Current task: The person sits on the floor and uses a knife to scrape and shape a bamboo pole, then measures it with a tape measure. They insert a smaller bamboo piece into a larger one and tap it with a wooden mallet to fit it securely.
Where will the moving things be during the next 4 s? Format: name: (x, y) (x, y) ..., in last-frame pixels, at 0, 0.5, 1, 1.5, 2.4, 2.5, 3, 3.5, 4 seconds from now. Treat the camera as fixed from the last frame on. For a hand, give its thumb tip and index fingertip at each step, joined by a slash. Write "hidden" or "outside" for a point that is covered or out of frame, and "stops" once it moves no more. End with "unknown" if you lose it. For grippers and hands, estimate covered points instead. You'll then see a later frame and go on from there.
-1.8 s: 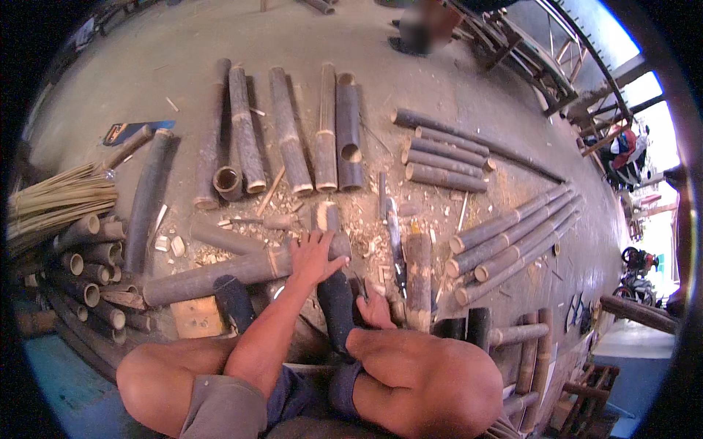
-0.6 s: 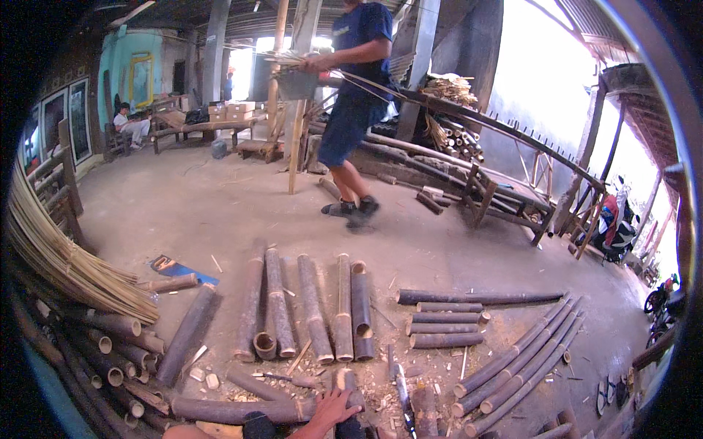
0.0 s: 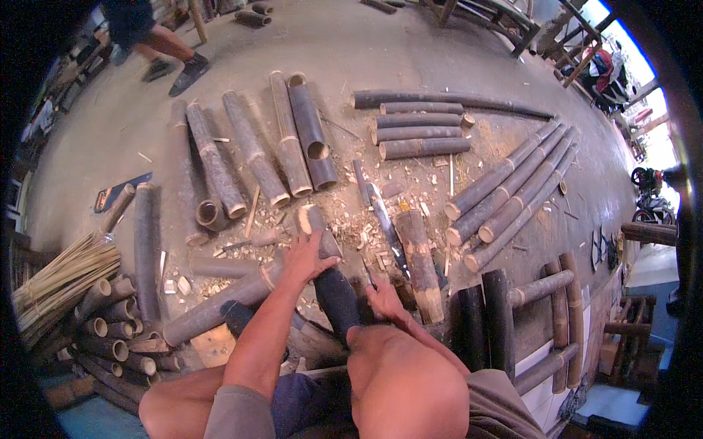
thick bamboo pole with a node: (244, 296) (258, 287) stops
small pointed carving knife: (369, 277) (353, 257) (346, 262) (363, 251) (349, 254) (356, 246) (348, 261) (350, 253) (355, 256)
left hand: (336, 263)/(318, 232) (339, 267)/(321, 231) (343, 259)/(321, 231) (341, 264)/(324, 233) (345, 252)/(323, 233) (342, 251)/(321, 229) (346, 261)/(323, 230) (346, 251)/(321, 231) (344, 264)/(325, 231)
right hand: (366, 287)/(365, 271) (358, 265)/(358, 258) (349, 268)/(350, 258) (364, 257)/(363, 253) (351, 257)/(353, 249) (358, 248)/(360, 241) (351, 265)/(352, 254) (353, 257)/(357, 254) (359, 264)/(360, 255)

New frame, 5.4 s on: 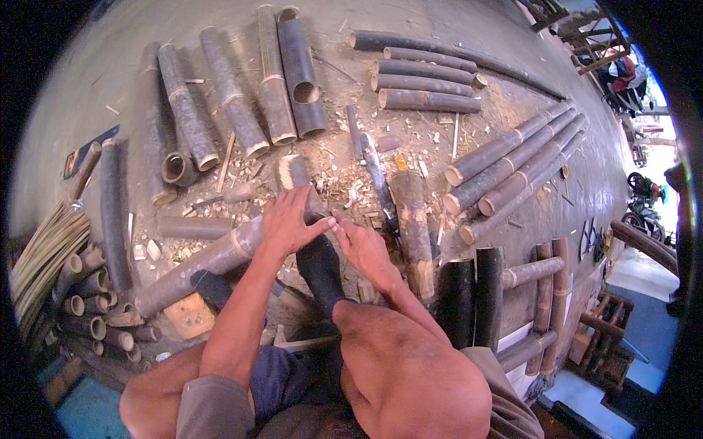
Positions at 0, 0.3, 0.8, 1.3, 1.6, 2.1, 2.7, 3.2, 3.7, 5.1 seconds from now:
small pointed carving knife: (334, 222) (334, 220) (344, 210) (335, 217) (334, 216) (331, 211) (338, 210) (332, 217) (332, 217) (337, 203)
left hand: (332, 222)/(304, 185) (332, 219)/(305, 183) (321, 221)/(305, 184) (331, 218)/(304, 182) (332, 209)/(304, 185) (330, 208)/(299, 180) (313, 226)/(301, 183) (327, 220)/(302, 182) (330, 215)/(303, 183) (331, 207)/(300, 182)
right hand: (336, 227)/(336, 213) (336, 227)/(336, 213) (348, 219)/(349, 210) (337, 225)/(337, 212) (337, 220)/(337, 212) (333, 215)/(334, 207) (343, 221)/(342, 212) (335, 225)/(337, 211) (336, 225)/(337, 212) (340, 207)/(345, 208)

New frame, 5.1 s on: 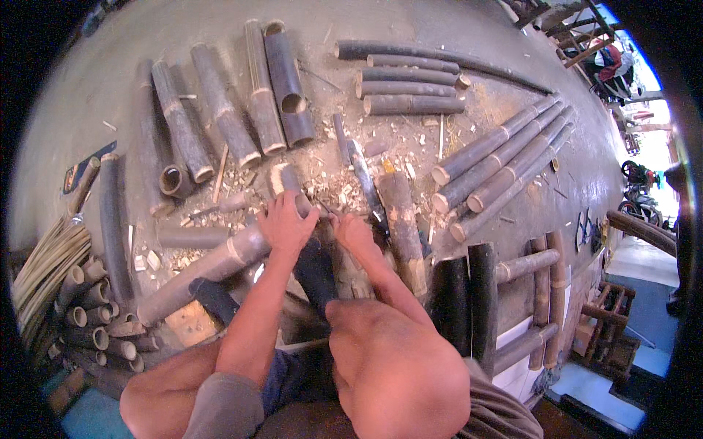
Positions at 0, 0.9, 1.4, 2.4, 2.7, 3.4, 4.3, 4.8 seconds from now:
small pointed carving knife: (328, 212) (326, 225) (331, 215) (324, 217) (323, 219) (329, 217) (353, 227) hidden
left hand: (322, 216)/(291, 192) (321, 223)/(295, 193) (314, 230)/(294, 193) (322, 213)/(293, 191) (320, 216)/(292, 194) (318, 229)/(294, 192) (301, 231)/(273, 207) (235, 255)/(232, 263)
right hand: (331, 215)/(336, 216) (328, 232)/(329, 220) (335, 223)/(340, 224) (326, 223)/(329, 221) (326, 224)/(330, 218) (334, 225)/(336, 216) (350, 232)/(353, 226) (324, 393)/(340, 363)

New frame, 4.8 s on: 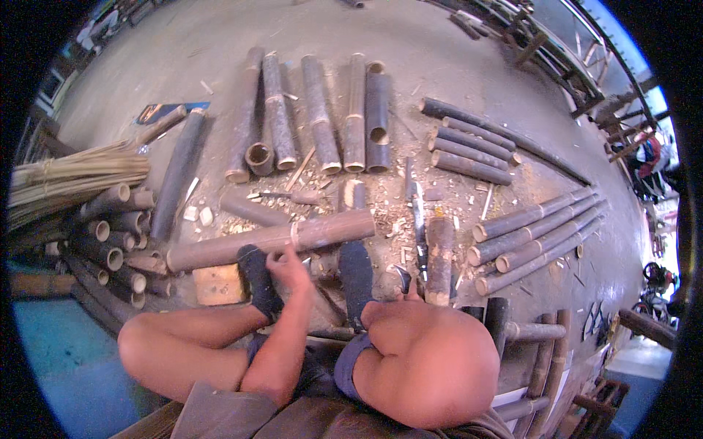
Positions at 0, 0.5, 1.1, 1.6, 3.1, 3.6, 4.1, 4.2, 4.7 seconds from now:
thick bamboo pole with a node: (272, 240) (271, 238) (251, 199) (228, 211) (320, 130) (314, 224) (305, 232) stops
left hand: (288, 241)/(278, 249) (268, 218)/(281, 227) (247, 196)/(255, 189) (203, 211)/(246, 193) (298, 177)/(275, 133) (302, 247)/(301, 209) (312, 251)/(304, 216) (306, 252)/(300, 218) (280, 255)/(277, 222)
right hand: (362, 345)/(382, 326) (402, 309)/(410, 298) (544, 316)/(551, 304) (304, 299)/(322, 242) (337, 266)/(365, 245) stops

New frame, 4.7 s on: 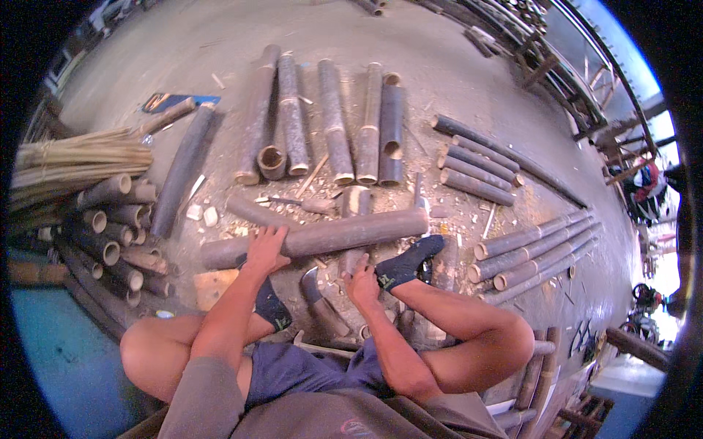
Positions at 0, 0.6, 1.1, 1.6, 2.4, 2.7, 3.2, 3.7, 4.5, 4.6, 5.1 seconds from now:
green tape measure with yellow tape: hidden hidden hidden hidden (433, 289) (433, 291) (457, 282) (516, 295) (292, 240) (293, 237) (343, 237)
left hand: (285, 262)/(284, 228) (285, 264)/(281, 230) (285, 261)/(281, 224) (272, 253)/(272, 217) (206, 200)/(208, 176) (193, 206)/(198, 179) (224, 239)/(220, 229) (226, 254)/(217, 245) (215, 263)/(210, 257) (211, 260)/(207, 255) (210, 255)/(205, 252)
right hand: (343, 275)/(369, 254) (339, 276)/(365, 255) (346, 270)/(364, 255) (555, 319)/(562, 310) (429, 293)/(438, 283) (415, 301)/(429, 283) (450, 315)/(446, 307) (518, 305)/(520, 286) (278, 255)/(278, 236) (275, 254)/(276, 236) (339, 247)/(325, 223)

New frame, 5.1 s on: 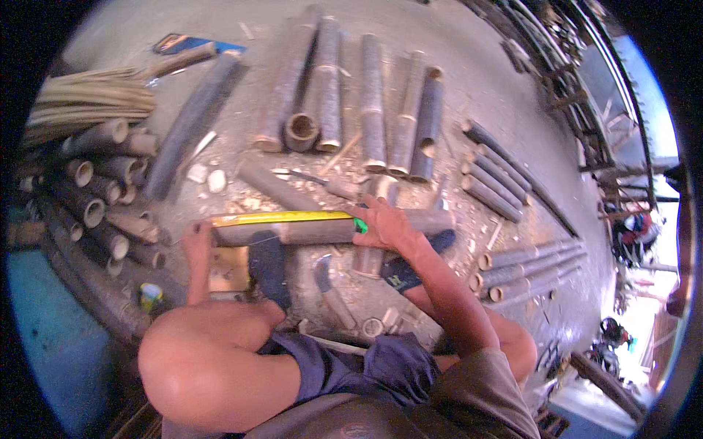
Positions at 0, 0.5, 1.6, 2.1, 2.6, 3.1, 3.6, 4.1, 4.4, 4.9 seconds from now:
curved knife with a wooden handle: (332, 294) (332, 294) (315, 289) (280, 258) (281, 256) (280, 256) (280, 255) (323, 256) (373, 251) (412, 223)
green tape measure with yellow tape: (362, 226) (460, 226) (468, 236) (467, 233) stops
left hand: (208, 223)/(202, 219) (209, 221)/(206, 225) (221, 230)/(215, 234) (222, 227)/(214, 231) (222, 227)/(215, 232) (222, 228)/(215, 233) (221, 229)/(214, 234) (218, 227)/(211, 231) (215, 226)/(209, 232) (210, 226)/(206, 231)
right hand: (360, 238)/(348, 209) (457, 232)/(457, 202) (309, 301)/(315, 278) (278, 262)/(284, 269) (278, 261)/(285, 267) (277, 262)/(284, 266) (278, 264)/(285, 268) (319, 266)/(324, 263) (367, 257)/(371, 263) (401, 228)/(411, 225)

